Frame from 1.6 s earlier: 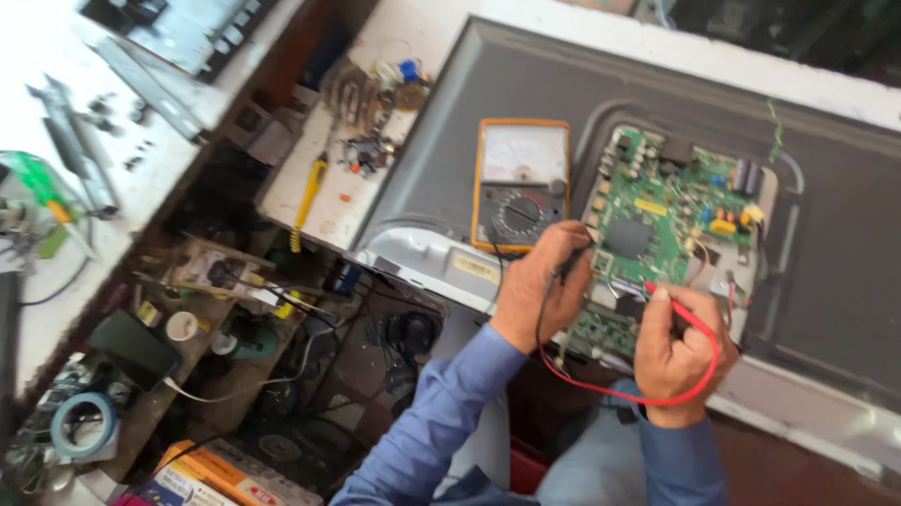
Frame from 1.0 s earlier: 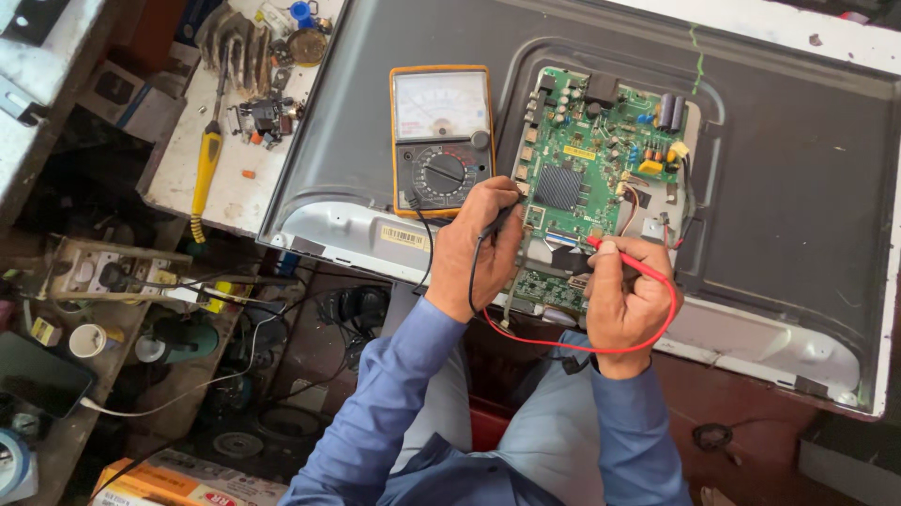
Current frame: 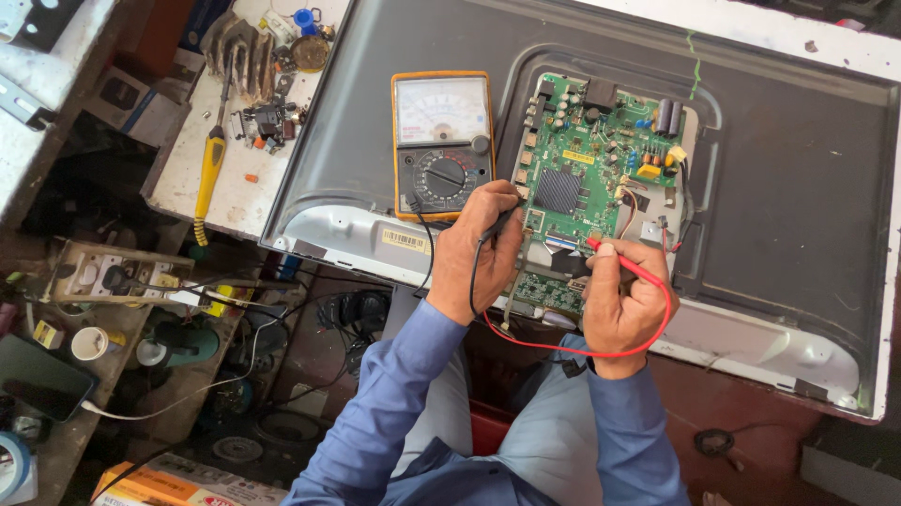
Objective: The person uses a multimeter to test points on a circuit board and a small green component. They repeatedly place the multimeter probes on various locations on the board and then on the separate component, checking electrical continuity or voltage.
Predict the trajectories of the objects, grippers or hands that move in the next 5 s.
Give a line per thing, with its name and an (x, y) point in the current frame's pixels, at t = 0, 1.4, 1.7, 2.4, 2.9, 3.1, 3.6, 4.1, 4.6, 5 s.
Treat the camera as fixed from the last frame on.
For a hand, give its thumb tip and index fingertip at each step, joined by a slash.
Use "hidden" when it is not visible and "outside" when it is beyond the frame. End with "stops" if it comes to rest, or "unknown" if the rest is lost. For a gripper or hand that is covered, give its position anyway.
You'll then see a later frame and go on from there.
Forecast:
red multimeter probe: (617, 257) (615, 256) (614, 257) (617, 252) (618, 254) (617, 253) (631, 269) (632, 304) (635, 292) (611, 342)
right hand: (608, 248)/(606, 247) (606, 245)/(606, 243) (606, 245)/(606, 244) (610, 243)/(608, 243) (608, 241)/(608, 239) (608, 240)/(608, 238) (623, 262)/(624, 259) (623, 294)/(624, 287) (625, 286)/(627, 278) (604, 324)/(612, 322)

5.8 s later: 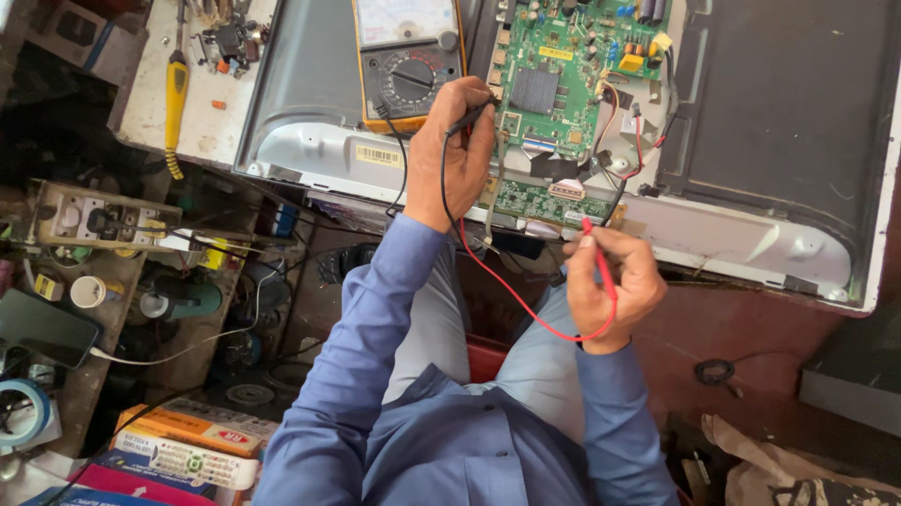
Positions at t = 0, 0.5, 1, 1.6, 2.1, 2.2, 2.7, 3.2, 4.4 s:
red multimeter probe: (598, 253) (609, 245) (621, 239) (613, 243) (611, 242) (611, 242) (611, 246) (601, 248) (603, 244)
right hand: (589, 236)/(598, 233) (599, 227)/(605, 230) (608, 215)/(609, 228) (603, 224)/(607, 234) (601, 224)/(607, 230) (601, 224)/(607, 230) (603, 228)/(607, 235) (591, 225)/(602, 228) (593, 223)/(603, 228)

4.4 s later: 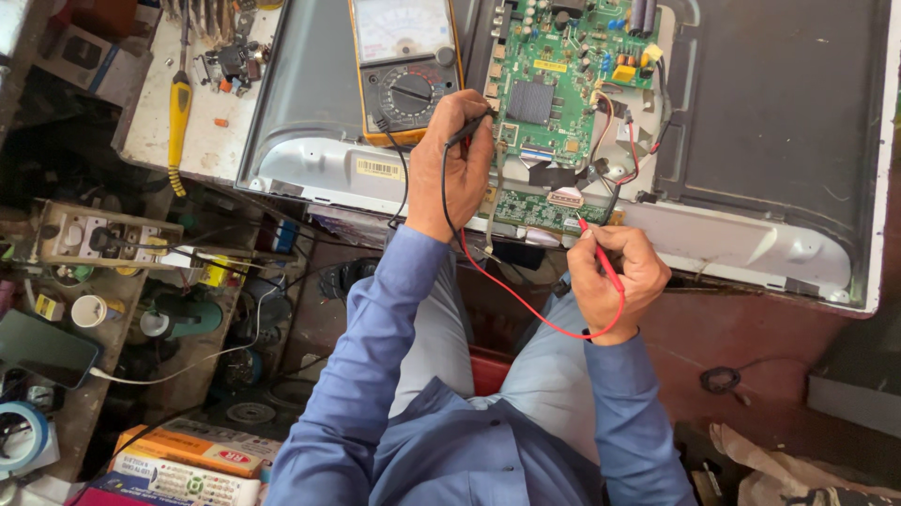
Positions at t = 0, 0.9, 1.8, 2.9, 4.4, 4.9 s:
red multimeter probe: (598, 250) (596, 253) (597, 255) (493, 288) hidden hidden
black multimeter probe: (467, 129) (467, 127) (470, 130) (442, 301) hidden hidden
left hand: (485, 122)/(480, 109) (487, 123)/(482, 110) (488, 124)/(481, 110) (436, 319)/(453, 292) (312, 270)/(307, 264) (379, 264)/(374, 250)
right hand: (588, 230)/(598, 234) (585, 232)/(598, 234) (585, 234)/(597, 234) (481, 314)/(482, 288) (557, 185)/(564, 176) (537, 157)/(540, 135)

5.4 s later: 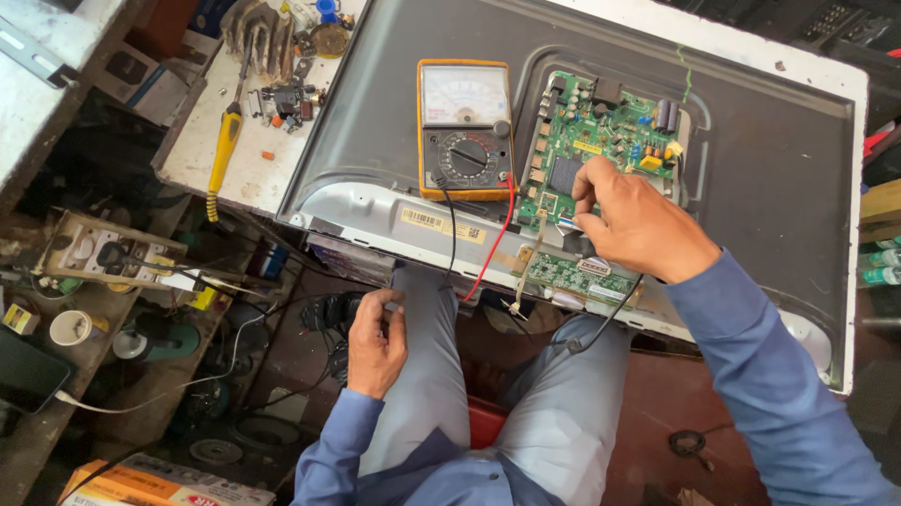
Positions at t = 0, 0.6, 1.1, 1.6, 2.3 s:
left hand: (399, 311)/(398, 296) (395, 317)/(401, 295) (397, 320)/(404, 299) (396, 324)/(405, 298) (504, 298)/(502, 280)
right hand: (580, 216)/(586, 193) (578, 217)/(584, 194) (579, 218)/(590, 190) (583, 213)/(587, 193) (601, 250)/(610, 243)

